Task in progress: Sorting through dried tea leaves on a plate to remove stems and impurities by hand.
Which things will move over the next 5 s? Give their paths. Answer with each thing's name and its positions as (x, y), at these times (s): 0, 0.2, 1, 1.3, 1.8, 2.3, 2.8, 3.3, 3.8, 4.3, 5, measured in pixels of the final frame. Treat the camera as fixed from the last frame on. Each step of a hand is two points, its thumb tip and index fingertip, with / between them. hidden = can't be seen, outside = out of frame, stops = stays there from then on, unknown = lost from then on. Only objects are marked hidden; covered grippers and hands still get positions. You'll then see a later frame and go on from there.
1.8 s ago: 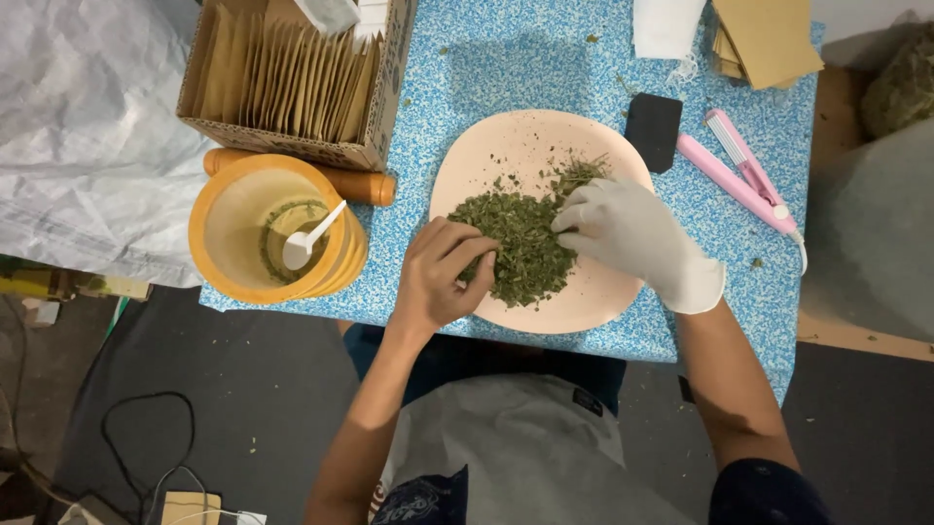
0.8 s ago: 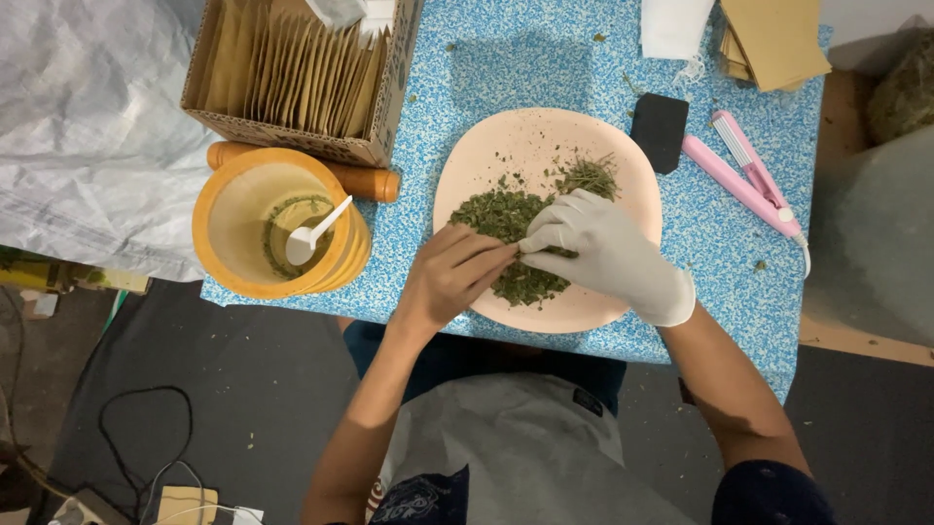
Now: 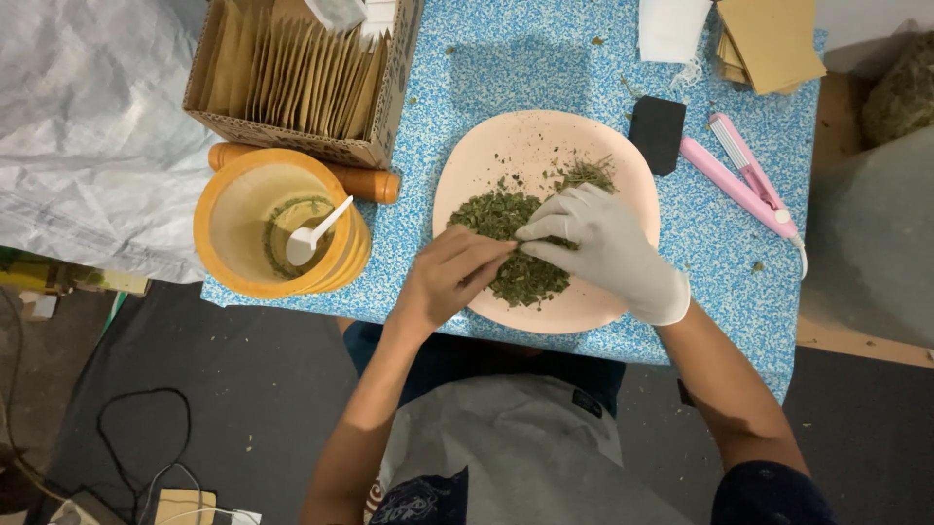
left hand: (505, 252)/(520, 248) (504, 250)/(514, 249) (489, 243)/(499, 243) (488, 242)/(498, 240) (491, 246)/(500, 246) (494, 246)/(502, 239) (490, 242)/(503, 230) (498, 243)/(505, 239) (489, 232)/(497, 230) (487, 229)/(495, 228) (459, 232)/(494, 222)
right hand: (522, 245)/(529, 238) (518, 247)/(525, 241) (521, 240)/(523, 233) (530, 232)/(523, 227) (500, 259)/(506, 230) (509, 240)/(512, 233) (514, 238)/(516, 230) (517, 243)/(520, 236) (599, 175)/(610, 165) (609, 164)/(612, 155) (499, 267)/(507, 238)

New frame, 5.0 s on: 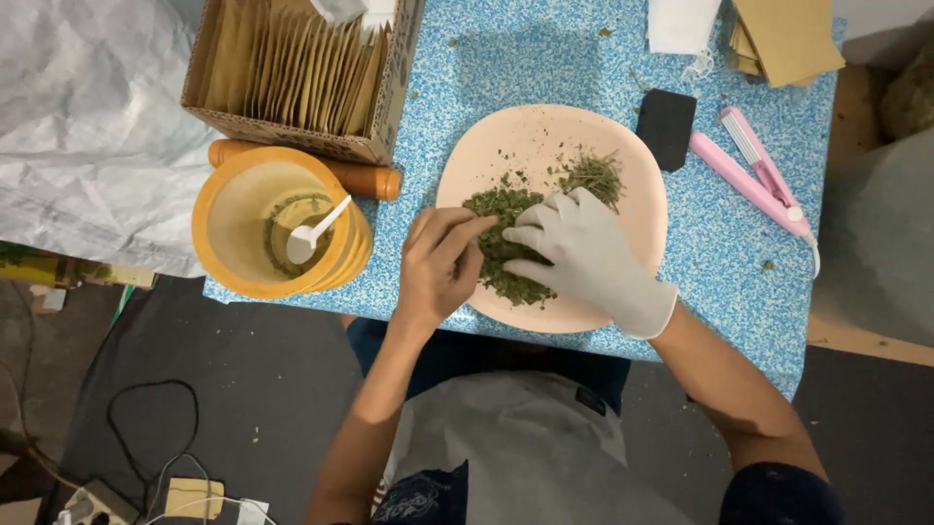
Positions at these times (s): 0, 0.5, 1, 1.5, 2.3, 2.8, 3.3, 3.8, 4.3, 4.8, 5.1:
left hand: (461, 231)/(497, 221) (470, 242)/(501, 234) (503, 246)/(512, 236) (504, 244)/(506, 246) (507, 246)/(508, 250) (503, 242)/(503, 247) (499, 237)/(499, 243) (505, 241)/(505, 242) (507, 242)/(503, 242) (517, 253)/(516, 229) (504, 248)/(511, 244)
right hand: (502, 265)/(511, 236) (512, 245)/(517, 235) (540, 242)/(538, 229) (519, 256)/(528, 239) (518, 253)/(527, 242) (542, 238)/(548, 225) (609, 183)/(621, 169) (507, 253)/(512, 234) (535, 220)/(542, 213) (510, 249)/(516, 248) (511, 255)/(515, 254)

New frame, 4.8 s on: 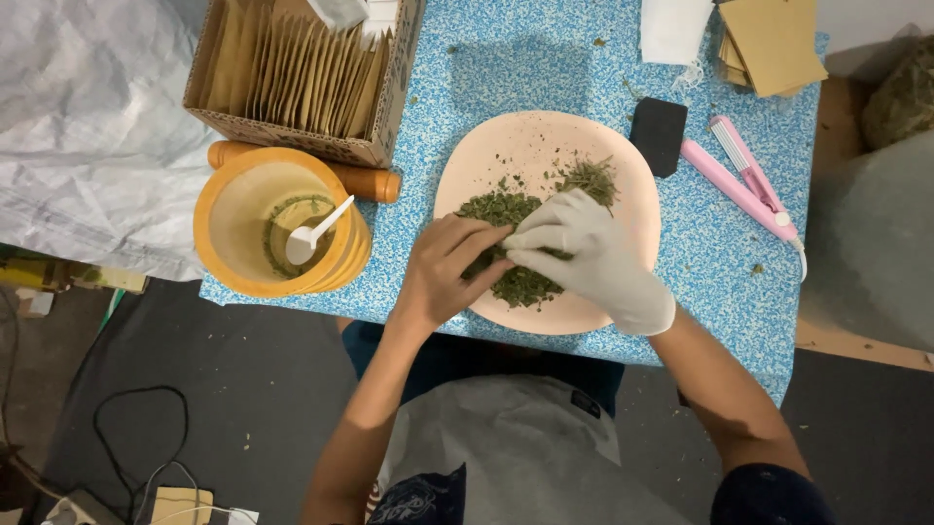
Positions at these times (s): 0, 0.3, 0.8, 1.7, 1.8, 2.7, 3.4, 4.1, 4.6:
left hand: (515, 254)/(514, 232) (502, 250)/(509, 246) (501, 246)/(508, 248) (487, 228)/(490, 224) (484, 231)/(491, 227) (507, 253)/(507, 260) (489, 244)/(497, 251) (508, 252)/(508, 258) (503, 247)/(506, 250)
right hand: (508, 251)/(514, 250) (508, 257)/(512, 256) (536, 224)/(537, 223) (517, 257)/(523, 250) (512, 263)/(518, 251) (511, 258)/(515, 252) (528, 258)/(533, 246) (514, 259)/(520, 255) (519, 254)/(522, 247)

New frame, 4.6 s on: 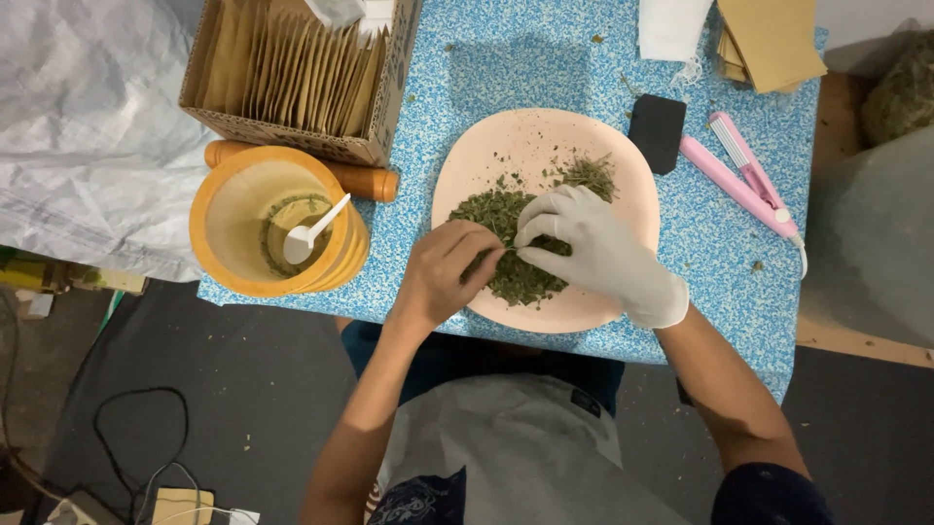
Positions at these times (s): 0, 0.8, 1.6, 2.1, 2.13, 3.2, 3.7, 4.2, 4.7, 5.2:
left hand: (501, 246)/(504, 249) (501, 245)/(502, 246) (498, 246)/(496, 248) (473, 229)/(492, 218) (473, 229)/(491, 218) (471, 224)/(484, 214) (495, 240)/(499, 237) (485, 236)/(490, 239) (482, 235)/(489, 239) (498, 237)/(507, 233)
right hand: (518, 252)/(521, 246) (508, 237)/(508, 231) (558, 203)/(559, 202) (600, 158)/(609, 159) (588, 166)/(595, 168) (508, 230)/(498, 226) (505, 241)/(501, 225) (511, 238)/(501, 231) (513, 229)/(514, 226) (606, 166)/(618, 159)

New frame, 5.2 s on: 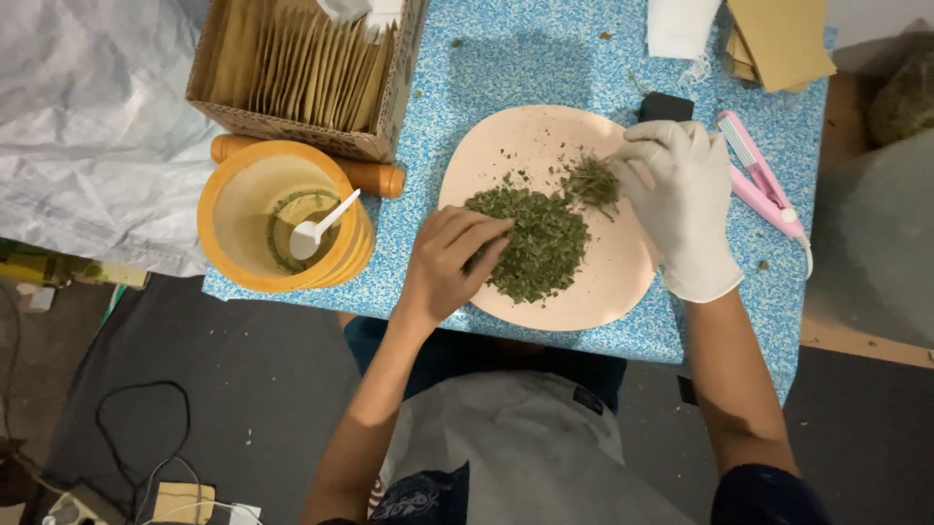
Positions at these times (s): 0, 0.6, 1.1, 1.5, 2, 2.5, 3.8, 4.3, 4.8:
left hand: (505, 235)/(514, 230) (493, 249)/(518, 215) (506, 249)/(515, 231) (514, 248)/(512, 247) (508, 242)/(506, 221) (507, 245)/(509, 222) (481, 224)/(493, 212) (495, 235)/(509, 224) (547, 253)/(543, 260)
right hand: (613, 164)/(625, 157) (551, 221)/(556, 212) (545, 226)/(547, 217) (520, 246)/(524, 241) (616, 170)/(622, 161) (570, 223)/(566, 212) (527, 265)/(547, 215) (555, 253)/(560, 244) (554, 260)/(564, 253)

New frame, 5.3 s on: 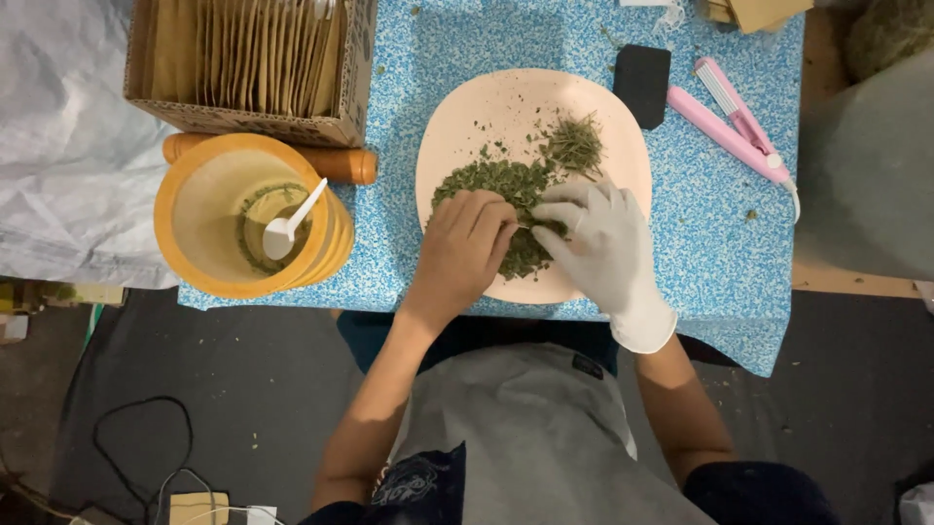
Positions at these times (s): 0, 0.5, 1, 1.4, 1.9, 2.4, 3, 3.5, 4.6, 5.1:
left hand: (516, 221)/(512, 228) (513, 221)/(510, 229) (523, 255)/(510, 221) (521, 258)/(515, 217) (497, 253)/(508, 211) (426, 214)/(452, 173) (489, 215)/(494, 199) (478, 208)/(491, 190) (511, 222)/(509, 210) (503, 214)/(505, 218)
right hand: (536, 225)/(541, 216) (523, 223)/(527, 220) (576, 160)/(579, 166) (588, 155)/(594, 154) (590, 152)/(616, 131) (472, 250)/(471, 194) (499, 219)/(493, 196) (518, 208)/(514, 192) (513, 208)/(512, 173) (516, 210)/(508, 180)

